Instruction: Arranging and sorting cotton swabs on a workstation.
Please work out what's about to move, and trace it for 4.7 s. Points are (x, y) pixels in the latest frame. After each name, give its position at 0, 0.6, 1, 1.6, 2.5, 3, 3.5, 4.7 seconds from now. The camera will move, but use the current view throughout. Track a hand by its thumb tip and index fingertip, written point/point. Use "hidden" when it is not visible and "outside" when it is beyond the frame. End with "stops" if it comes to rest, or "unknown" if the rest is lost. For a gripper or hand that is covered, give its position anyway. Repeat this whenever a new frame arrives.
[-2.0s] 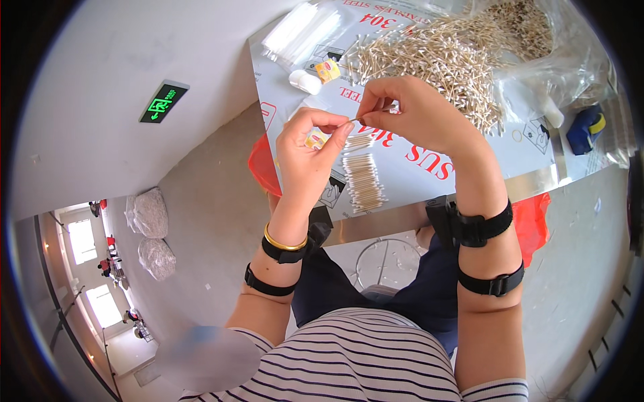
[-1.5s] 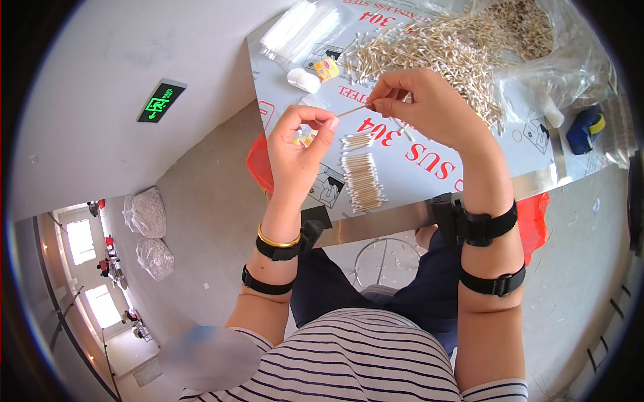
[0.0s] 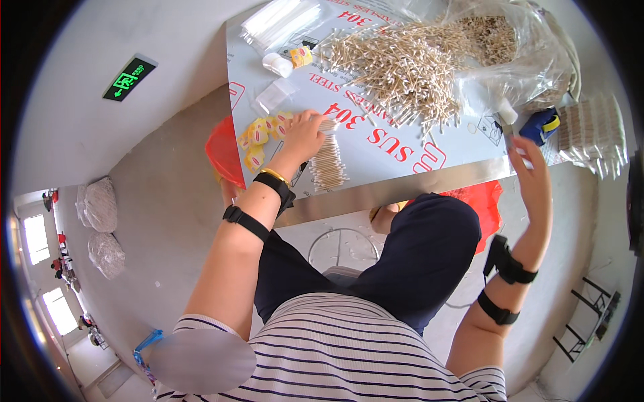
left hand: (318, 132)/(324, 116) (304, 152)/(299, 131) (308, 152)/(302, 128) stops
right hand: (509, 151)/(512, 139) (378, 122)/(383, 122) (345, 114)/(346, 114) (347, 84)/(348, 82) (351, 105)/(347, 102) (361, 100)/(361, 97) (335, 89)/(332, 86) (329, 149)/(328, 147)

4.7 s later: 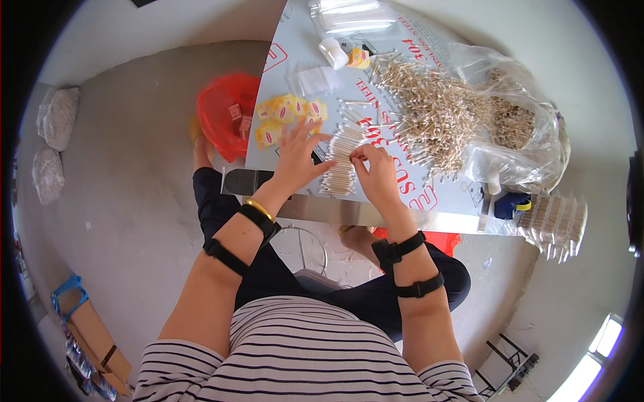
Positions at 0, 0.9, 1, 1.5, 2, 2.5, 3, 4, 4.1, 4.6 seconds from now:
wooden cotton swab: (343, 158) (506, 288) hidden hidden hidden hidden hidden hidden hidden hidden
left hand: (335, 157)/(328, 141) (348, 232)/(346, 196) (334, 206)/(330, 180) (308, 154)/(318, 142) (309, 158)/(318, 147) stops
right hand: (354, 159)/(354, 157) (512, 298)/(513, 291) (515, 304)/(517, 300) (395, 160)/(397, 153) (415, 171)/(419, 168) (454, 204)/(456, 202) (357, 105)/(356, 100) (353, 119)/(352, 117) (354, 120)/(352, 118) (390, 130)/(389, 123)

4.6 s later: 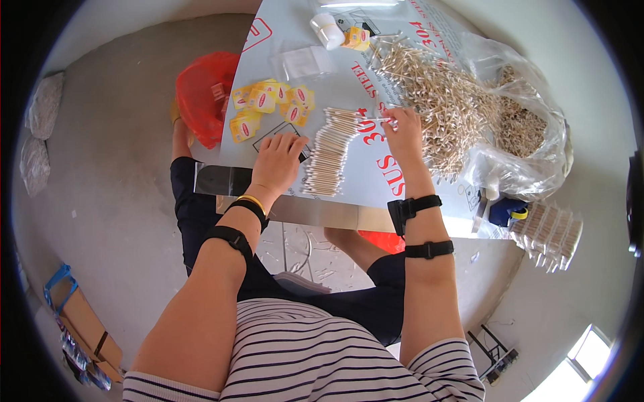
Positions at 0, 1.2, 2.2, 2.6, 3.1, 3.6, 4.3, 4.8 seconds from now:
wooden cotton swab: (378, 120) (356, 252) (435, 364) hidden hidden hidden hidden hidden
left hand: (294, 156)/(304, 140) (346, 252)/(342, 243) (365, 351)/(373, 338) (268, 223)/(280, 217) (251, 188)/(260, 185) (286, 170)/(292, 169) (342, 135)/(342, 104) (343, 143)/(345, 109)
right hand: (385, 123)/(386, 115) (369, 268)/(373, 258) (424, 360)/(424, 360) (432, 267)/(437, 265) (376, 113)/(382, 110) (362, 107)/(358, 103) (392, 132)/(391, 126) (363, 95)/(362, 92)

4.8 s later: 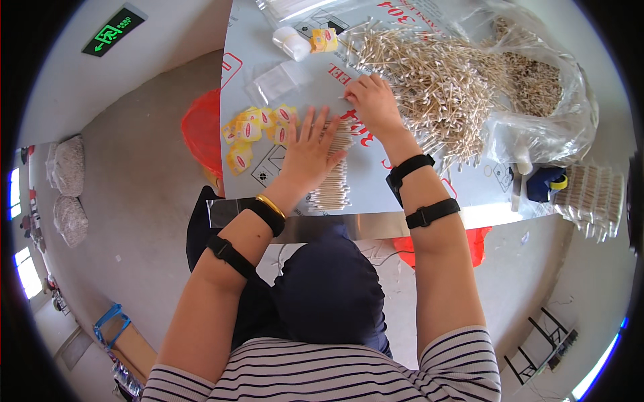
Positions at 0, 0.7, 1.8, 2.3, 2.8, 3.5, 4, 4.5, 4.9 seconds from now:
row of aligned cotton swabs: (334, 171) (334, 171) (334, 171) (334, 171) (329, 158) stops
left hand: (344, 151)/(336, 115) (344, 149)/(337, 115) (330, 113)/(336, 93) (308, 125)/(306, 101) (320, 135)/(308, 102) (306, 148)/(292, 108) (329, 172)/(318, 135) (326, 173)/(311, 138) (329, 169)/(312, 137)
right hand: (352, 95)/(350, 92) (375, 95)/(375, 92) (382, 107)/(383, 102) (343, 99)/(338, 96) (355, 111)/(346, 97) (371, 132)/(371, 105) (337, 168)/(339, 134) (332, 169)/(332, 137) (332, 168)/(332, 136)

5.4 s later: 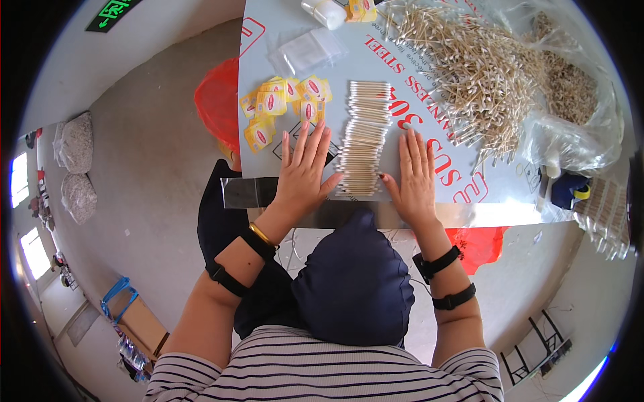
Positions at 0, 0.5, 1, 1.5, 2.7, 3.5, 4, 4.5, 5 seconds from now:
wooden cotton swab: hidden hidden hidden hidden hidden hidden (364, 141) (364, 140) (371, 79)

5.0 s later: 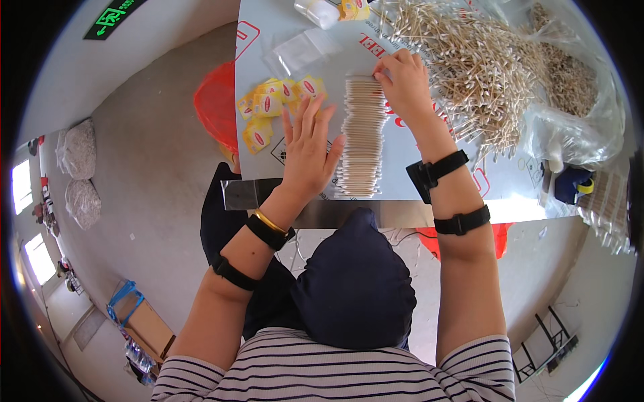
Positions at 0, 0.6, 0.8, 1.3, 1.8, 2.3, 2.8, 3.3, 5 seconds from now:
right hand: (378, 74)/(376, 71) (399, 190)/(400, 182) (386, 196)/(388, 189) (417, 154)/(419, 147) (420, 71)/(420, 65) (463, 232)/(468, 229) (448, 133)/(453, 130) (399, 84)/(402, 82) (391, 24)/(394, 20)

